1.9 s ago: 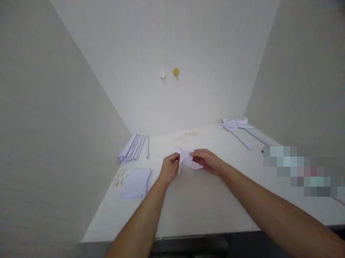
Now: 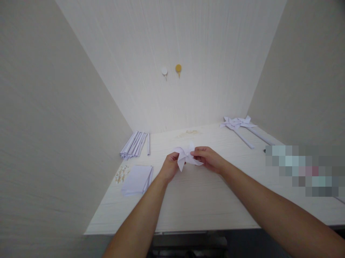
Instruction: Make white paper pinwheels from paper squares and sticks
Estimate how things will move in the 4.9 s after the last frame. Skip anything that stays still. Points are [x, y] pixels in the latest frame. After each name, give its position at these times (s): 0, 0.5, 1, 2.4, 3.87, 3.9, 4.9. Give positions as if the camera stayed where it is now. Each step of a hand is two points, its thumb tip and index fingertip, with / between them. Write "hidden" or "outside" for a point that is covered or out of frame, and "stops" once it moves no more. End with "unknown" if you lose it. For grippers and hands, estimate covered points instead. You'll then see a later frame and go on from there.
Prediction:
left hand: [189, 159]/[187, 159] [187, 157]/[186, 158] [186, 157]/[184, 157] [187, 157]/[187, 156] [185, 158]/[186, 161] [185, 159]/[186, 161] [182, 158]/[181, 162]
right hand: [188, 151]/[196, 157] [189, 148]/[189, 153] [188, 151]/[189, 156] [189, 150]/[193, 155] [184, 158]/[188, 159] [184, 158]/[188, 159] [185, 153]/[185, 160]

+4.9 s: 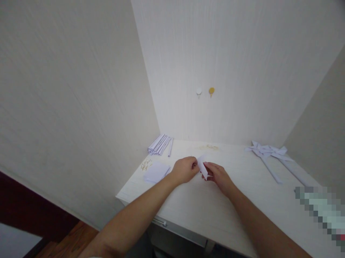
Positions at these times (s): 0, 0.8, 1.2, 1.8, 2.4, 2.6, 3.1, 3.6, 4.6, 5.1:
white paper pinwheel head: [202, 167] [205, 169] [202, 167] [207, 165] [204, 166] [204, 165] [204, 165] [204, 166] [164, 196] [148, 210]
rolled white paper stick: hidden hidden hidden hidden hidden hidden hidden hidden [141, 189] [142, 201]
left hand: [198, 166]/[197, 169] [201, 170]/[199, 171] [197, 165]/[197, 168] [202, 166]/[202, 167] [165, 148]/[163, 144] unknown
right hand: [202, 162]/[200, 168] [200, 166]/[201, 173] [203, 161]/[199, 167] [205, 162]/[203, 164] [203, 163]/[204, 169] [204, 162]/[204, 168] [203, 163]/[205, 169] [203, 163]/[201, 167] [164, 194]/[164, 194] [149, 212]/[142, 228]

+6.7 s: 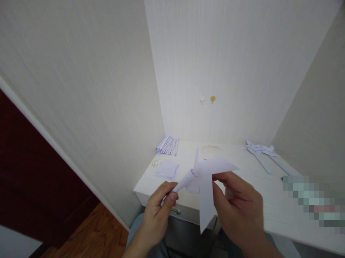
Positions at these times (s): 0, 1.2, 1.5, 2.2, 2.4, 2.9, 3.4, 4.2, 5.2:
white paper pinwheel head: [205, 178] [208, 188] [208, 190] [208, 189] [207, 192] [207, 195] [207, 198] stops
rolled white paper stick: [181, 184] [184, 188] [183, 191] [182, 186] [183, 188] [183, 192] [185, 194] [186, 198] [188, 199]
left hand: [175, 192]/[180, 186] [180, 196]/[190, 178] [179, 196]/[189, 188] [176, 188]/[188, 188] [178, 193]/[187, 189] [181, 198]/[187, 191] [184, 200]/[190, 186] [184, 202]/[192, 188] [186, 203]/[196, 192]
right hand: [204, 178]/[202, 186] [207, 189]/[207, 200] [209, 192]/[209, 202] [209, 192]/[211, 204] [208, 193]/[216, 210] [209, 196]/[218, 214] [210, 195]/[219, 217] [212, 197]/[220, 218] [213, 200]/[215, 213]

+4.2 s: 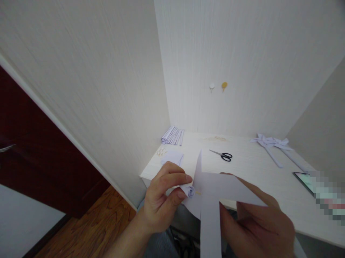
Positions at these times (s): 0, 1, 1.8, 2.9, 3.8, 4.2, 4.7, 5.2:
white paper pinwheel head: [209, 195] [210, 194] [207, 194] [205, 194] [202, 194] [202, 191] [201, 189] [200, 188]
rolled white paper stick: [187, 190] [188, 191] [189, 190] [190, 193] [191, 189] [192, 187] [192, 184] [192, 183]
left hand: [184, 194]/[193, 181] [186, 195]/[197, 185] [187, 194]/[196, 182] [184, 196]/[196, 184] [193, 193]/[199, 185] [194, 191]/[200, 185] [191, 188]/[197, 185] [190, 184]/[196, 181]
right hand: [214, 192]/[222, 215] [216, 195]/[216, 209] [216, 194]/[222, 219] [210, 195]/[211, 210] [207, 194]/[207, 208] [205, 192]/[205, 206] [202, 190]/[204, 205] [203, 188]/[206, 203]

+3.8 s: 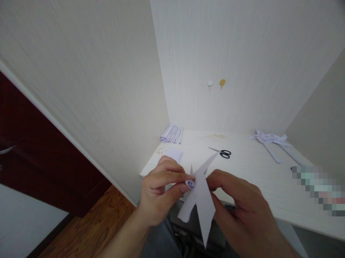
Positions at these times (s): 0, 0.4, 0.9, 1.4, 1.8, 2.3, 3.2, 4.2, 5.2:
white paper pinwheel head: [200, 188] [200, 187] [199, 185] [198, 184] [197, 185] [196, 184] [172, 158] [224, 137] hidden
rolled white paper stick: [189, 184] [190, 182] [191, 180] [190, 179] [190, 180] [190, 179] [187, 198] [231, 166] hidden
left hand: [191, 187]/[197, 180] [193, 186]/[198, 180] [190, 184]/[196, 180] [189, 180]/[195, 176] [191, 182]/[195, 179] [192, 179]/[193, 179] [174, 162]/[174, 159] [194, 165]/[192, 166] [208, 161]/[207, 164]
right hand: [205, 188]/[205, 202] [203, 187]/[203, 200] [201, 185]/[202, 199] [201, 183]/[204, 198] [202, 181]/[201, 195] [200, 177]/[200, 192] [191, 193]/[191, 200] [231, 171]/[228, 178] unknown

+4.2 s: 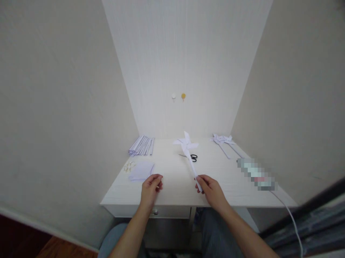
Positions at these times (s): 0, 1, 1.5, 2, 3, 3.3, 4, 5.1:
white paper pinwheel head: [186, 144] hidden hidden hidden [203, 143] stops
rolled white paper stick: [194, 170] hidden hidden hidden [210, 153] stops
white paper square: hidden hidden hidden hidden hidden hidden [144, 171] [138, 161]
left hand: [162, 176]/[162, 178] [177, 169]/[177, 172] [177, 169]/[177, 172] [177, 170]/[177, 172] [162, 177]/[161, 177] [135, 170]/[133, 166] [143, 176]/[142, 172] [136, 167]/[138, 168]

